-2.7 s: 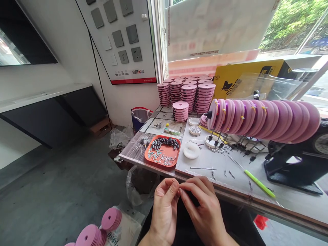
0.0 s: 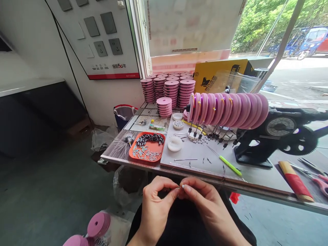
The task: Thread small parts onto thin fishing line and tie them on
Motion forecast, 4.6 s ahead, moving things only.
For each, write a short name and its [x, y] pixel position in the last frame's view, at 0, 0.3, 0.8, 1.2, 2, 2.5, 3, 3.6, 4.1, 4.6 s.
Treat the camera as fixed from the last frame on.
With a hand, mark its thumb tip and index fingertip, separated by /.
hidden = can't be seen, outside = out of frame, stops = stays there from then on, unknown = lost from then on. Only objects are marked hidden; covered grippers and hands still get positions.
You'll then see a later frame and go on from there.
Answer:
thin fishing line with small black stoppers: [179, 187] [179, 187] [179, 187] [179, 187] [178, 188] [180, 186] [174, 182] [178, 185] [177, 185] [174, 185]
left hand: [182, 188]/[181, 192] [181, 188]/[181, 191] [181, 188]/[181, 191] [181, 188]/[181, 192] [179, 189]/[180, 196] [179, 185]/[177, 190] [172, 180]/[170, 179] [173, 180]/[176, 196] [177, 182]/[177, 197] [166, 178]/[171, 190]
right hand: [184, 187]/[181, 189] [183, 186]/[180, 189] [184, 186]/[180, 190] [183, 186]/[180, 190] [181, 188]/[181, 193] [200, 159]/[197, 163] [185, 187]/[181, 183] [185, 184]/[182, 189] [184, 186]/[179, 192] [184, 186]/[180, 191]

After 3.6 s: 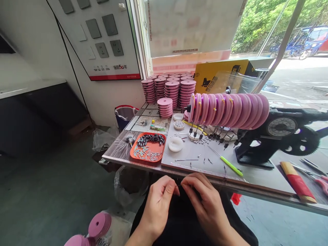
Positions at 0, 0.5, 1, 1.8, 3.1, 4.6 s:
thin fishing line with small black stoppers: [178, 185] [178, 185] [175, 185] [173, 190] [171, 195] [175, 184]
left hand: [174, 180]/[177, 196] [178, 182]/[178, 197] [167, 178]/[172, 190] [171, 185]/[173, 199] [168, 189]/[168, 204] [171, 170]/[167, 170]
right hand: [186, 184]/[182, 189] [184, 186]/[180, 192] [185, 186]/[181, 191] [179, 190]/[176, 196] [177, 196]/[178, 204] [184, 193]/[183, 199]

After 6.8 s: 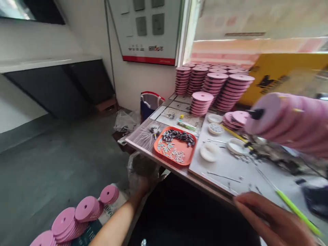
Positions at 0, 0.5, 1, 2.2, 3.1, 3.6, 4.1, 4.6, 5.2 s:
thin fishing line with small black stoppers: hidden hidden hidden [208, 174] [230, 180] [230, 179] [269, 199] [242, 193] [244, 192]

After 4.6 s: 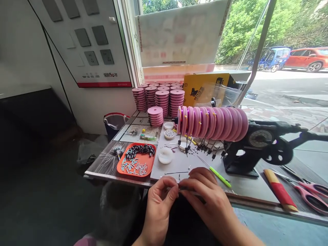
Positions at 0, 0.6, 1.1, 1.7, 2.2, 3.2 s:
thin fishing line with small black stoppers: [179, 189] [180, 188] [182, 192] [183, 189] [180, 191] [181, 196]
left hand: [178, 186]/[178, 189] [181, 186]/[179, 190] [183, 194]/[178, 174] [185, 187]/[185, 195] [182, 189]/[182, 199] [182, 195]/[183, 207]
right hand: [185, 187]/[181, 188] [185, 186]/[183, 197] [182, 191]/[184, 202] [185, 186]/[185, 193] [192, 187]/[187, 183] [186, 190]/[180, 192]

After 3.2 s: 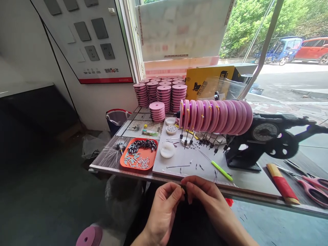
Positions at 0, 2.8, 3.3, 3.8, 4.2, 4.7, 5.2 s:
thin fishing line with small black stoppers: [182, 187] [225, 172] [238, 169] [230, 170] [227, 173] [218, 208] [200, 187]
left hand: [183, 187]/[184, 197] [226, 176]/[223, 175] [243, 170]/[238, 169] [237, 171]/[231, 170] [236, 172]/[230, 170] [226, 209]/[221, 210] [204, 190]/[203, 193]

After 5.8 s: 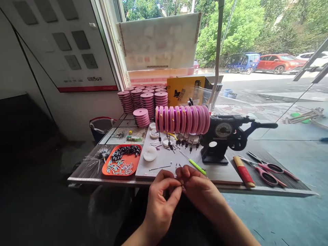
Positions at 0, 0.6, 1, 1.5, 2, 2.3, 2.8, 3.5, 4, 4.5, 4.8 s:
thin fishing line with small black stoppers: [182, 185] [186, 192] [172, 175] [191, 188] [199, 191] [185, 182] [180, 174] [200, 191] [173, 170] [187, 186] [172, 175]
left hand: [182, 186]/[184, 188] [185, 190]/[186, 196] [175, 181]/[180, 185] [190, 192]/[191, 195] [197, 191]/[196, 194] [185, 186]/[189, 190] [182, 184]/[188, 187] [200, 192]/[198, 194] [178, 181]/[183, 182] [186, 187]/[184, 188] [175, 181]/[180, 184]
right hand: [190, 187]/[188, 178] [193, 193]/[191, 202] [175, 174]/[176, 177] [195, 177]/[191, 181] [207, 206]/[196, 205] [188, 183]/[187, 191] [177, 169]/[177, 172] [209, 202]/[199, 203] [172, 167]/[172, 171] [191, 202]/[187, 204] [169, 174]/[171, 181]

